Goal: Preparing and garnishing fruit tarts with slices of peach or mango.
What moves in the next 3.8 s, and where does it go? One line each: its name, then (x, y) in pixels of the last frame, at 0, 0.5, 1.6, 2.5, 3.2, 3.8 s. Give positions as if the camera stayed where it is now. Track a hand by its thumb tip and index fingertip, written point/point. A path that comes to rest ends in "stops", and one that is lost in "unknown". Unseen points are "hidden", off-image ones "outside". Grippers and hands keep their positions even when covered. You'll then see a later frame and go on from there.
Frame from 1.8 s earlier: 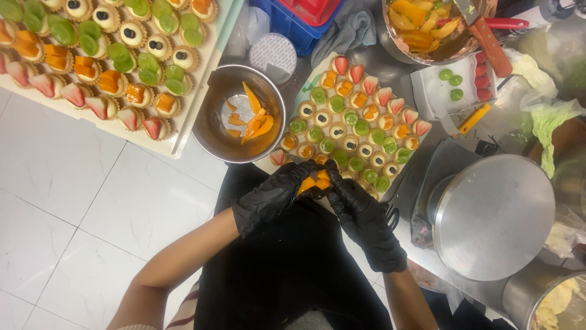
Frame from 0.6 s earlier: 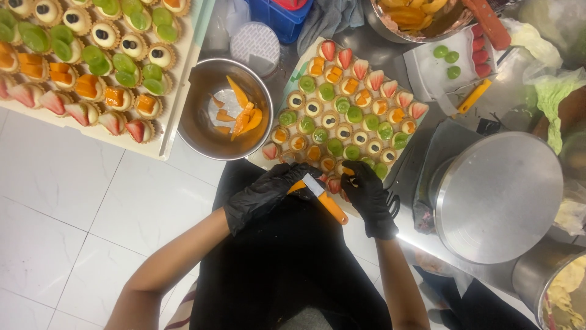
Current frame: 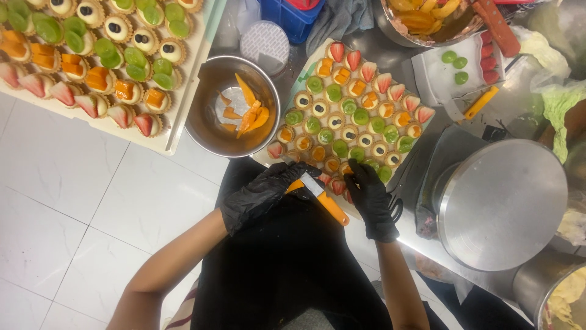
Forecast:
small knife with orange handle: (324, 198) (326, 196) (327, 176) hidden (352, 196) (354, 201)
mango slice: (295, 186) (296, 183) (318, 179) (323, 170) (313, 182) (328, 195)
small mango piece: hidden hidden hidden hidden (333, 170) (349, 193)
left hand: (293, 177)/(306, 173) (301, 172)/(315, 166) (314, 172)/(332, 161) (317, 174)/(331, 144) (315, 168)/(332, 160) (331, 178)/(346, 181)
right hand: (347, 179)/(351, 161) (346, 179)/(355, 160) (334, 200)/(334, 174) (337, 204)/(338, 169) (334, 195)/(343, 159) (343, 203)/(346, 182)

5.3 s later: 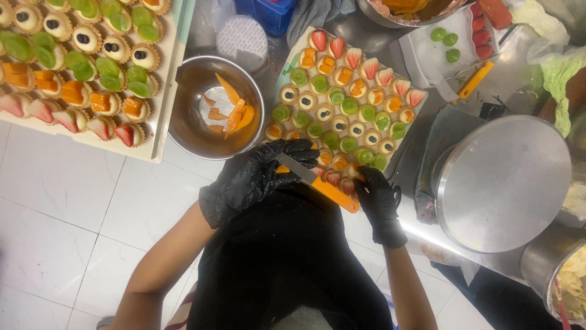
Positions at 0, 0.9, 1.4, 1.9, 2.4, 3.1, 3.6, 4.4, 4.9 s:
small knife with orange handle: (317, 182) (314, 183) (393, 183) hidden hidden hidden hidden (417, 186) (378, 161)
mango slice: (282, 170) (278, 170) hidden hidden hidden hidden hidden (343, 163) (354, 165)
left hand: (295, 171)/(309, 145) (293, 177)/(306, 149) (348, 168)/(352, 162) (356, 171)/(354, 169) (350, 176)/(349, 173) (350, 176)/(350, 173) (354, 177)/(353, 174) (359, 140)/(370, 155) (343, 136)/(371, 137)
right hand: (356, 182)/(360, 171) (365, 179)/(363, 166) (407, 211)/(399, 200) (393, 218)/(396, 221) (393, 216)/(393, 215) (390, 212)/(393, 211) (393, 212)/(389, 205) (398, 206)/(399, 197) (356, 172)/(357, 165)

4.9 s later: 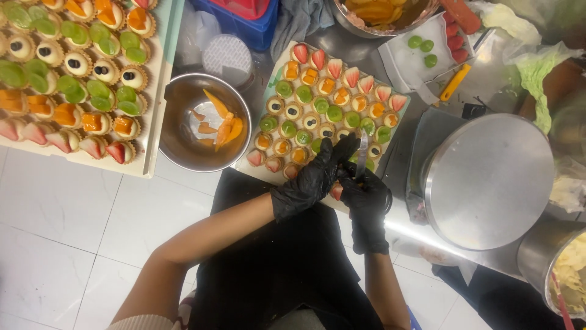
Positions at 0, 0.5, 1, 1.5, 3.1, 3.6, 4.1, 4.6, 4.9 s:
small knife with orange handle: (361, 163) (368, 200) (385, 176) (365, 180) hidden hidden (238, 121) hidden hidden
long mango slice: (224, 131) (224, 131) (224, 131) (224, 131) (224, 131) (208, 115) (202, 125) (193, 152) (190, 161)
left hand: (326, 142)/(354, 141) (338, 151)/(363, 142) (320, 140)/(329, 118) (197, 111)/(201, 92) (221, 127)/(217, 118) (219, 124)/(212, 105) (203, 139)/(208, 120) (183, 142)/(202, 134) (183, 146)/(204, 138)
right hand: (341, 176)/(341, 169) (360, 173)/(354, 168) (370, 182)/(373, 181) (364, 185)/(366, 178) unknown

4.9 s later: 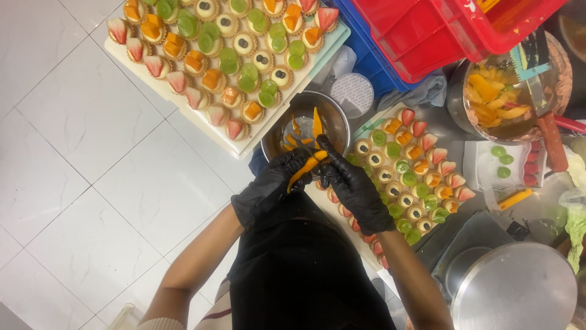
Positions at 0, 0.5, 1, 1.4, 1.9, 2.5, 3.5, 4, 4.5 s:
small knife with orange handle: hidden hidden (300, 140) (311, 148) (339, 161) (410, 191) (376, 195) (327, 167) (413, 231)
long mango slice: (305, 168) (300, 157) (300, 158) (293, 155) (299, 153) (340, 171) (333, 179) (303, 158) (316, 143)
small mango piece: hidden hidden hidden (308, 142) (357, 139) (403, 250) (392, 251) stops
left hand: (307, 153)/(320, 152) (300, 150)/(311, 139) (300, 152)/(309, 140) (291, 136)/(299, 132) (287, 133)/(301, 133) (315, 144)/(329, 140) (310, 156)/(315, 148) (308, 139)/(317, 130) (317, 144)/(319, 118)
right hand: (326, 173)/(323, 140) (325, 171)/(316, 140) (318, 162)/(314, 136) (313, 155)/(304, 128) (362, 149)/(363, 137) (402, 254)/(406, 251) (330, 201)/(333, 177) (321, 182)/(325, 159) (381, 247)/(406, 233)

